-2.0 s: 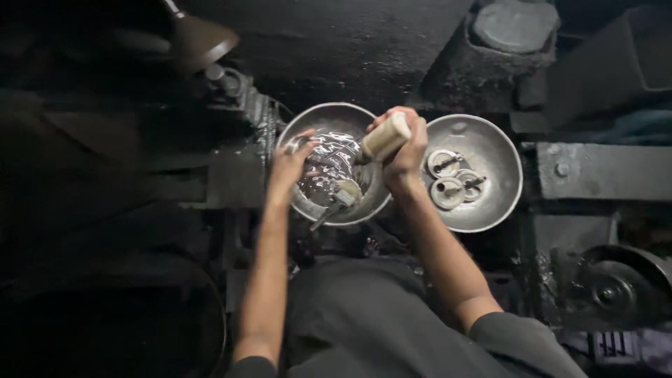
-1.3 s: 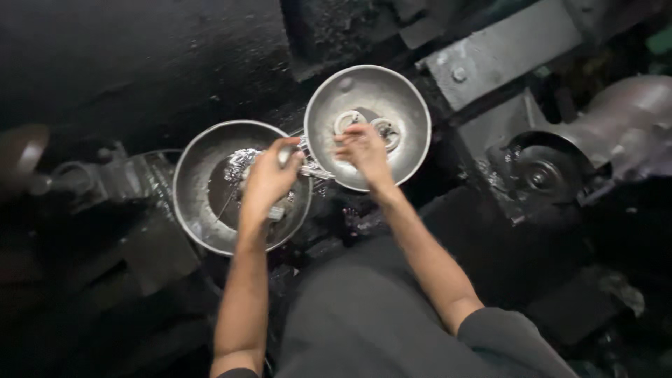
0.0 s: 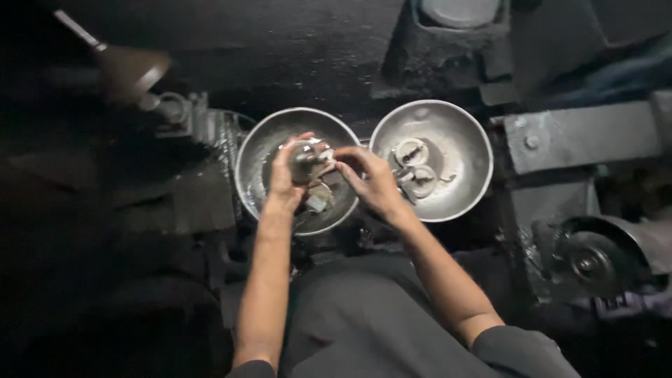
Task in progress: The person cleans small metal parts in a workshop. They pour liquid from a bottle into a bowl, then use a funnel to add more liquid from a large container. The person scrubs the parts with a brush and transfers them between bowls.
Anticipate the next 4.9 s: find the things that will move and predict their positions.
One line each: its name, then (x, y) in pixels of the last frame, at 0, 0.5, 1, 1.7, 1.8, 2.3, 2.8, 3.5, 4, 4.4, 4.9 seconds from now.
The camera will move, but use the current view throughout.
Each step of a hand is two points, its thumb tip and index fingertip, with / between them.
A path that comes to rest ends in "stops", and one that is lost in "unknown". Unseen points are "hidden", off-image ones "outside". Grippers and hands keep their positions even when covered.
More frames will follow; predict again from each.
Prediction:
dark-handled paintbrush: (313, 207) (323, 146) (313, 173) (316, 125) (301, 149) (322, 163) (308, 204) stops
steel crank disc with splined shaft: (402, 176) (402, 176) (402, 176) (402, 176) (402, 176) (402, 176) (402, 176) (402, 176) (405, 178) (403, 178) (401, 193)
steel crank disc with short shaft: (307, 162) (252, 185) (264, 167) (279, 178) (277, 180) (269, 177) (337, 153) (437, 176) (435, 174) (429, 171) (426, 173)
left hand: (288, 135)/(313, 131) (233, 164)/(251, 157) (239, 152)/(261, 141) (263, 151)/(291, 153) (263, 151)/(290, 154) (253, 151)/(281, 153) (342, 142)/(346, 140) (394, 141)/(394, 131) (407, 184)/(394, 157) (404, 186)/(395, 185) (402, 198)/(392, 184)
right hand: (341, 177)/(338, 156) (308, 160)/(312, 154) (302, 190)/(290, 182) (309, 153)/(297, 145) (304, 161)/(294, 151) (330, 179)/(321, 165) (385, 205)/(380, 194) (464, 229)/(463, 217) (435, 186)/(443, 173) (435, 178)/(441, 165) (438, 184)/(442, 174)

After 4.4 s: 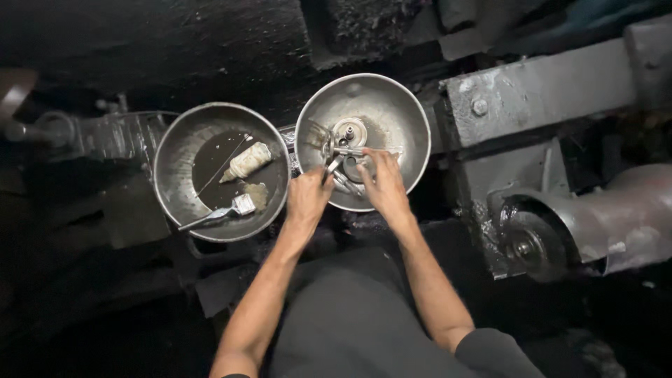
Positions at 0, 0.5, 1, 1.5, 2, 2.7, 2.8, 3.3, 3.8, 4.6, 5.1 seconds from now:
dark-handled paintbrush: (226, 211) (226, 211) (226, 211) (226, 211) (226, 211) (226, 211) (226, 211) (226, 211) (226, 211) (241, 211) (182, 221)
steel crank disc with splined shaft: (335, 168) (322, 190) (309, 198) (313, 193) (322, 188) (331, 178) (333, 182) (352, 181) (367, 178) (332, 188) (332, 188)
steel crank disc with short shaft: (355, 160) (355, 162) (341, 156) stops
steel crank disc with long shaft: (354, 169) (354, 169) (362, 175) (386, 164) (381, 168) (370, 178) (366, 180) (387, 164) (394, 175) (124, 241) (191, 184)
left hand: (332, 178)/(322, 178) (320, 197)/(305, 184) (306, 201)/(290, 196) (311, 194)/(293, 193) (325, 195)/(313, 170) (307, 162)/(326, 167) (308, 167)/(333, 167) (349, 171)/(344, 167) (368, 174)/(359, 168) (77, 236)/(108, 210) (162, 178)/(193, 162)
right hand: (361, 168)/(367, 152) (366, 174)/(371, 161) (371, 161)/(374, 163) (423, 163)/(404, 159) (420, 173)/(403, 166) (383, 172)/(386, 169) (372, 173)/(379, 171) (400, 154)/(404, 156) (415, 164)/(412, 166) (247, 202)/(229, 188) (187, 219)/(153, 197)

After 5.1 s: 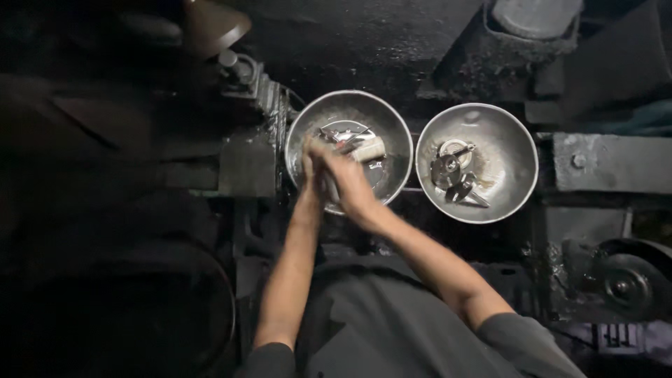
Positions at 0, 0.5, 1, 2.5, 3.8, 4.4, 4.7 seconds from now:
white plastic squeeze bottle: (366, 151) (366, 151) (366, 151) (366, 151) (379, 125) (371, 128) (388, 135)
dark-handled paintbrush: (330, 181) (380, 126) (350, 173) (354, 198) (369, 209) stops
steel crank disc with long shaft: (324, 155) (332, 165) (323, 150) (315, 149) (352, 162) (346, 156) (348, 163)
left hand: (308, 142)/(331, 137) (323, 140)/(348, 142) (304, 133)/(329, 127) (309, 124)/(324, 124) (345, 138)/(364, 146) (341, 134)/(359, 136) (346, 143)/(351, 142)
right hand: (333, 181)/(320, 151) (370, 143)/(369, 135) (351, 183)/(347, 174) (365, 212)/(350, 183) (398, 91)/(395, 92) (371, 111)/(373, 108) (395, 121)/(398, 105)

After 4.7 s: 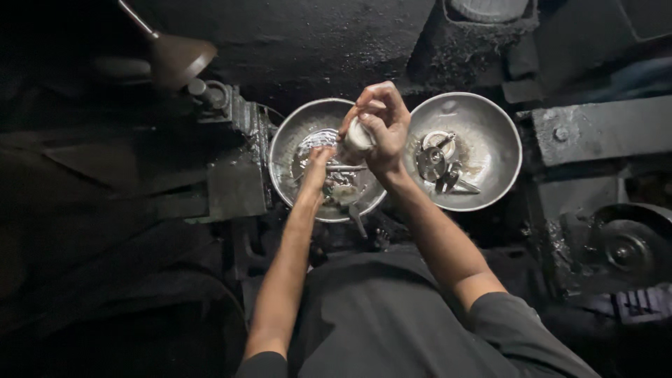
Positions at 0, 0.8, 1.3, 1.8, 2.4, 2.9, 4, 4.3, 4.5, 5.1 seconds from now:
white plastic squeeze bottle: (359, 134) (374, 156) (359, 156) (346, 157) stops
steel crank disc with long shaft: (334, 168) (259, 128) (310, 168) (285, 167) (287, 166) (290, 164) (287, 168) (297, 167) (294, 168) (280, 178)
left hand: (329, 148)/(334, 147) (258, 133)/(258, 108) (300, 149)/(304, 148) (271, 152)/(276, 149) (274, 150)/(278, 147) (279, 146)/(282, 142) (278, 147)/(282, 144) (290, 147)/(293, 143) (285, 149)/(290, 144) (272, 158)/(279, 152)
right hand: (365, 120)/(365, 104) (387, 131)/(389, 126) (345, 155)/(338, 146) (343, 182)/(341, 177) (340, 198)/(340, 172) (328, 208)/(310, 190) (342, 191)/(337, 187) (342, 186)/(332, 182) (346, 187)/(336, 182) (346, 182)/(337, 167)

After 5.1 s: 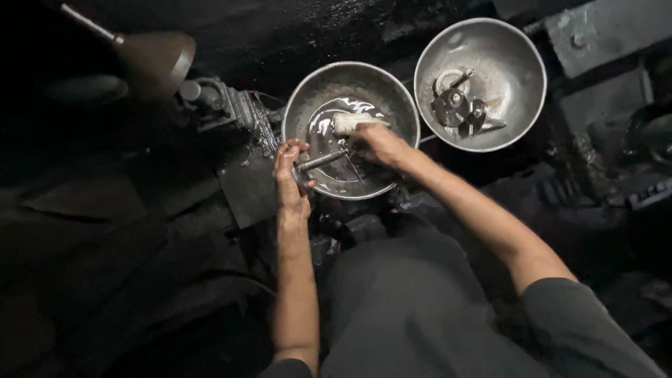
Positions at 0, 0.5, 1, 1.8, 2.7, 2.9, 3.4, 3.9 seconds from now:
steel crank disc with long shaft: (306, 168) (304, 172) (411, 196) outside outside (608, 226) (412, 255) (416, 233)
left hand: (292, 149)/(295, 140) (293, 162)/(294, 141) (403, 182)/(416, 158) outside outside (611, 209)/(611, 203) (410, 246)/(401, 243) (408, 225)/(409, 211)
right hand: (365, 151)/(351, 138) (368, 144)/(356, 116) (498, 153)/(483, 133) outside outside outside (634, 278)/(622, 270) (487, 130)/(489, 118)

